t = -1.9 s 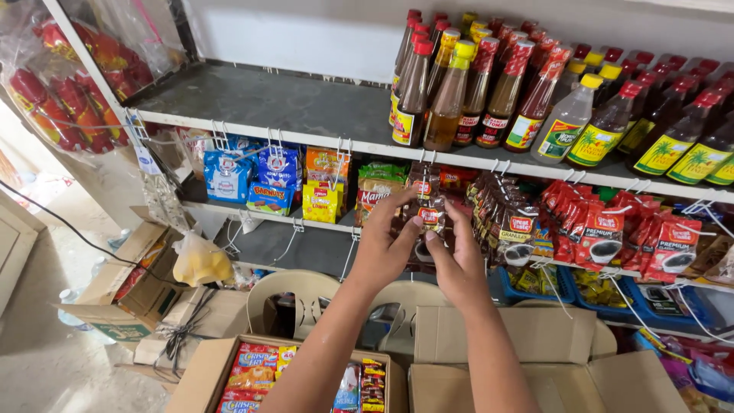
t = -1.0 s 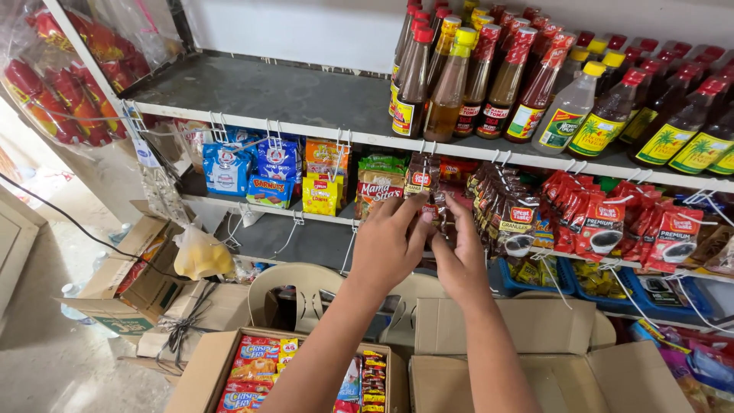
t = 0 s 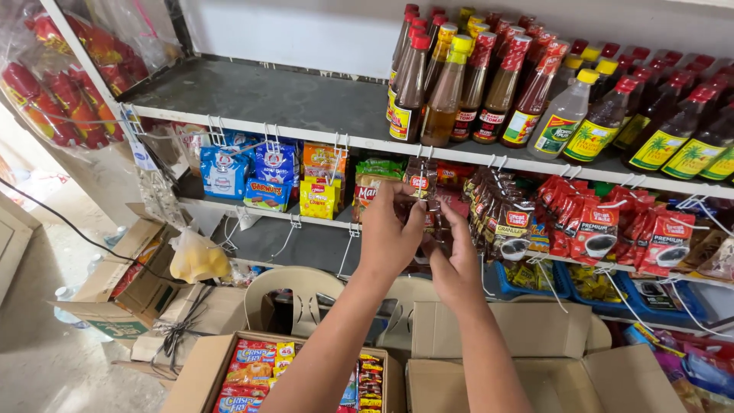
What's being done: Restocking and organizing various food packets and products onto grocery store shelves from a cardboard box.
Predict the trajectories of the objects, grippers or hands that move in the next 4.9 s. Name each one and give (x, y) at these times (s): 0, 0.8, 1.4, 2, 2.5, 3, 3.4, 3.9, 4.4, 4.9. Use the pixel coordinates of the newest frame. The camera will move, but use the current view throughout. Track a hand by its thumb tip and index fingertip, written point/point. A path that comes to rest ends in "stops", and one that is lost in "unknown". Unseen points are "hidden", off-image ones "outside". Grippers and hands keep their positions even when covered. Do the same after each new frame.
brown Great Taste coffee sachet: (427, 226) (427, 225) (426, 226) (419, 227) (417, 224) (418, 220) (417, 215) (417, 208) stops
left hand: (419, 201)/(409, 190) (418, 204)/(414, 189) (418, 203)/(406, 187) (416, 223)/(404, 210) (411, 218)/(402, 206) (411, 213)/(403, 202) (413, 208)/(405, 195) (411, 202)/(405, 189) stops
right hand: (429, 243)/(438, 203) (424, 241)/(436, 202) (425, 241)/(437, 207) (425, 234)/(440, 205) (420, 232)/(436, 202) (419, 225)/(436, 198) (421, 220)/(433, 194) (423, 216)/(433, 190) stops

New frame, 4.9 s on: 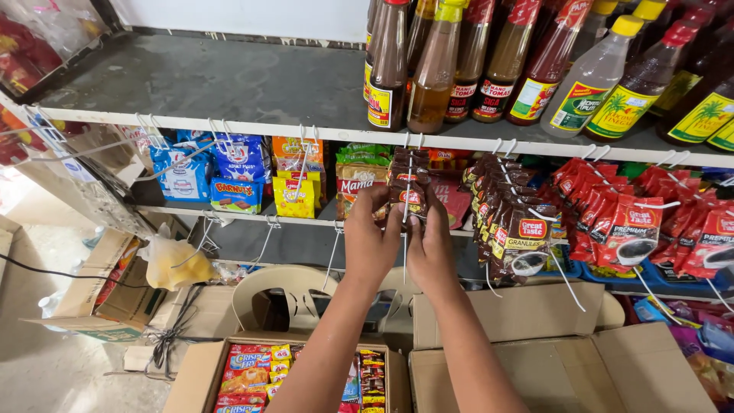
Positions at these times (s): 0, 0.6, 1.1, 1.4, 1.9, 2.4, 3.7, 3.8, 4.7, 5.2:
brown Great Taste coffee sachet: (409, 206) (411, 207) (409, 208) (391, 214) stops
brown Great Taste coffee sachet: hidden hidden hidden hidden hidden hidden (328, 361) (333, 363) (369, 369) (389, 358)
left hand: (400, 206)/(388, 193) (402, 205)/(386, 190) (401, 229)/(379, 200) (385, 269)/(362, 242) outside/(296, 408) outside/(296, 401) (313, 360)/(314, 365) (318, 360)/(319, 366) (355, 350)/(359, 356) (377, 370)/(378, 344)
right hand: (414, 218)/(427, 183) (416, 218)/(426, 184) (412, 233)/(436, 200) (399, 271)/(433, 230) (366, 361)/(364, 338) (322, 395)/(320, 391) (319, 372)/(324, 350) (319, 374)/(326, 352) (352, 387)/(365, 354) (398, 351)/(414, 328)

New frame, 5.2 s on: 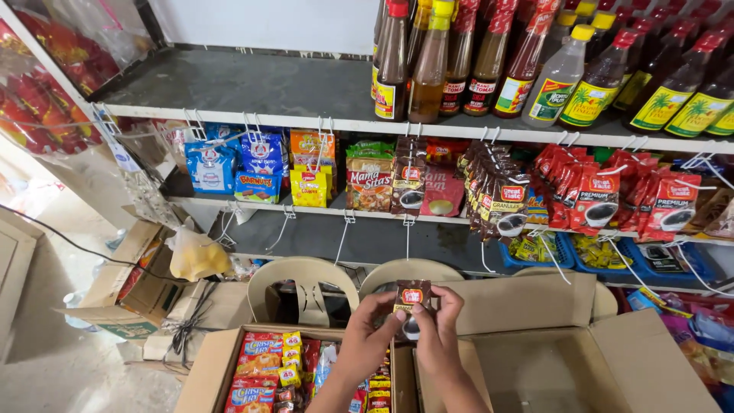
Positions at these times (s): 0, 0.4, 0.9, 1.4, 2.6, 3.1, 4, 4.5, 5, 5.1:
brown Great Taste coffee sachet: (412, 309) (410, 260) (409, 214) (407, 211) (407, 194) (409, 196) (415, 195) (404, 198) stops
left hand: (403, 315)/(402, 295) (399, 268)/(397, 246) (396, 223)/(395, 202) (395, 216)/(394, 196) (395, 202)/(393, 185) (398, 200)/(392, 184) (397, 211)/(392, 188) (371, 301)/(368, 279) outside outside
right hand: (419, 305)/(433, 286) (420, 273)/(429, 246) (415, 231)/(430, 202) (410, 227)/(424, 197) (410, 215)/(427, 187) (411, 213)/(430, 185) (420, 215)/(436, 187) (390, 297)/(399, 265) (329, 384)/(329, 378) (320, 400)/(320, 395)

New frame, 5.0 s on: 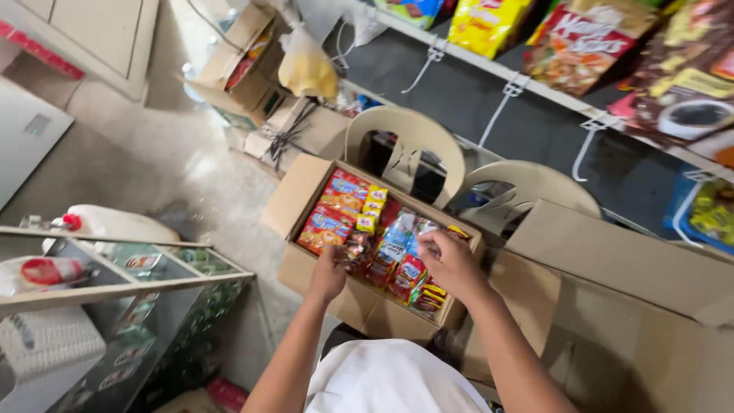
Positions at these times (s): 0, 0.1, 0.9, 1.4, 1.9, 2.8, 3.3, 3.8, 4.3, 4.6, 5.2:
brown Great Taste coffee sachet: hidden hidden (356, 254) (373, 234) (475, 209) (583, 218) (607, 206) (614, 191) (650, 163) (721, 116) (727, 73)
left hand: (340, 260)/(346, 248) (333, 256)/(337, 246) (345, 252)/(345, 253) (372, 231)/(370, 227) (468, 197)/(466, 190) (565, 241)/(569, 210) (582, 226)/(609, 187) (591, 212)/(616, 174) (626, 191)/(660, 138) (697, 145)/outside (695, 90)/outside
right hand: (419, 245)/(420, 238) (402, 249)/(402, 244) (359, 259)/(355, 254) (380, 231)/(386, 228) (480, 207)/(479, 203) (581, 237)/(622, 213) (587, 244)/(635, 204) (595, 228)/(642, 187) (630, 200)/(690, 150) (678, 167)/outside (690, 124)/outside

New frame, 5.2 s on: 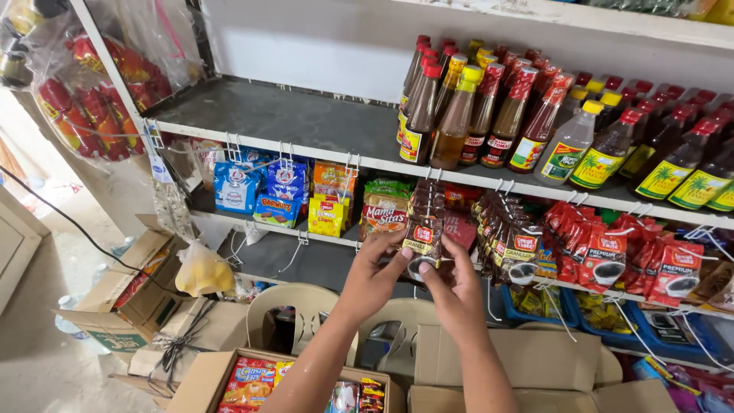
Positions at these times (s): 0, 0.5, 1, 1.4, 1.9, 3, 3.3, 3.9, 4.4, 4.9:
brown Great Taste coffee sachet: hidden hidden hidden hidden hidden hidden hidden hidden outside (289, 403)
left hand: (409, 253)/(409, 230) (409, 253)/(410, 233) (410, 256)/(410, 235) (411, 256)/(411, 235) (413, 251)/(410, 231) (409, 282)/(400, 256) (341, 366)/(339, 352) outside outside (277, 395)/(274, 397)
right hand: (422, 267)/(436, 236) (424, 268)/(437, 238) (425, 267)/(437, 237) (424, 267)/(438, 238) (426, 262)/(441, 235) (430, 276)/(445, 256) (383, 334)/(386, 320) outside outside outside/(284, 397)

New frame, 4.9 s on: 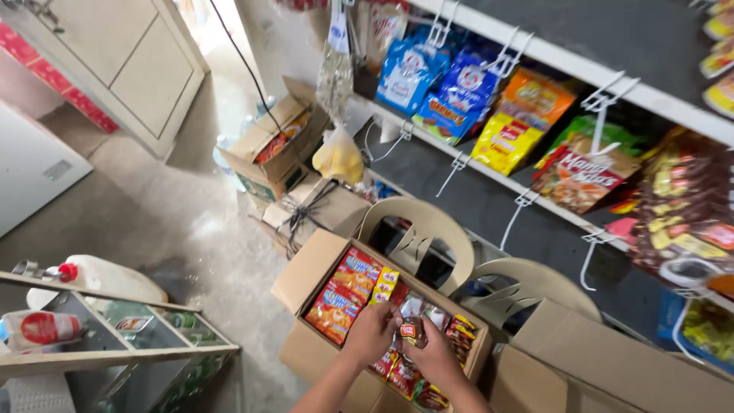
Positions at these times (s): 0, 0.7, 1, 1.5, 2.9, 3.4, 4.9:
brown Great Taste coffee sachet: (408, 334) (548, 336) (566, 344) (594, 354) (713, 303) (715, 318) (728, 280)
left hand: (399, 321)/(396, 321) (520, 338)/(518, 323) (550, 352)/(556, 328) (578, 354)/(584, 333) (729, 283)/(724, 261) outside/(718, 258) outside/(719, 227)
right hand: (398, 342)/(403, 325) (543, 336)/(566, 318) (559, 344)/(582, 334) (588, 362)/(619, 350) (728, 300)/(725, 282) outside outside

